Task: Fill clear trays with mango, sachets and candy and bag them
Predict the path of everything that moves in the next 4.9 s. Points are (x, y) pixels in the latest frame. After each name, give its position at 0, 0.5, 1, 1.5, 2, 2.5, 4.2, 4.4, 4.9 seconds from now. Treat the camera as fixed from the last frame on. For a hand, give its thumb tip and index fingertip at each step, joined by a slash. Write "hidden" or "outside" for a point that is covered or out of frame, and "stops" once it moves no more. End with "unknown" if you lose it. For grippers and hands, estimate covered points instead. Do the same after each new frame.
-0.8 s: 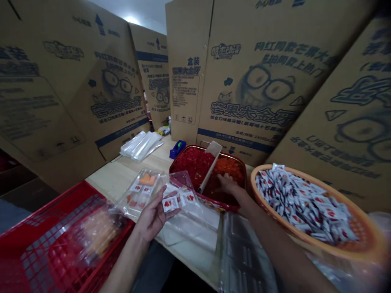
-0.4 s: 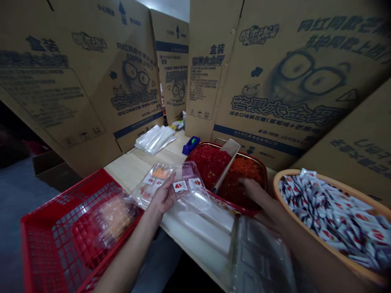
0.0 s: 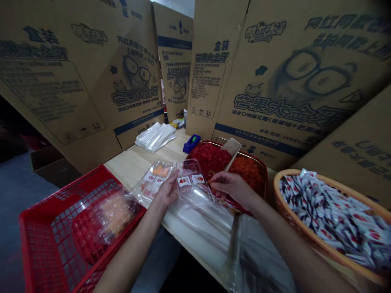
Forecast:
clear plastic tray with two sachets: (193, 184) (190, 184) (188, 182) (185, 186) (178, 181) (178, 181) (197, 202) (207, 214) (272, 264)
handful of orange candies: hidden (202, 195) (185, 198) (187, 195) (181, 191) (181, 190) (204, 218) (211, 235) outside
pair of red candies: hidden hidden hidden hidden hidden hidden (202, 217) (209, 234) (273, 291)
left hand: (178, 172)/(183, 170) (176, 172)/(181, 169) (176, 172)/(183, 171) (169, 173)/(174, 172) (163, 171)/(166, 168) (163, 171)/(165, 168) (183, 187)/(187, 184) (191, 199)/(196, 192) (254, 235)/(252, 219)
right hand: (213, 183)/(214, 182) (202, 187)/(204, 184) (185, 199)/(177, 196) (222, 176)/(216, 176) (199, 172)/(196, 173) (203, 168)/(202, 171) (221, 208)/(214, 206) (314, 237)/(300, 229) outside

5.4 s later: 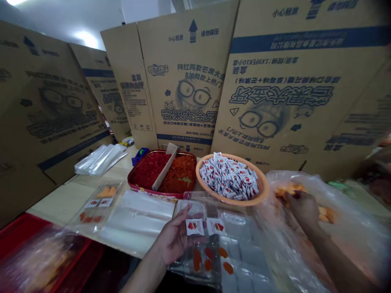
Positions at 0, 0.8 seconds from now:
clear plastic tray with two sachets: (208, 238) (226, 255)
handful of orange candies: (212, 260) (229, 284)
pair of red candies: (209, 259) (224, 280)
left hand: (188, 210)/(191, 204) (206, 220)/(210, 212)
right hand: (285, 192)/(285, 194) (219, 208)/(208, 207)

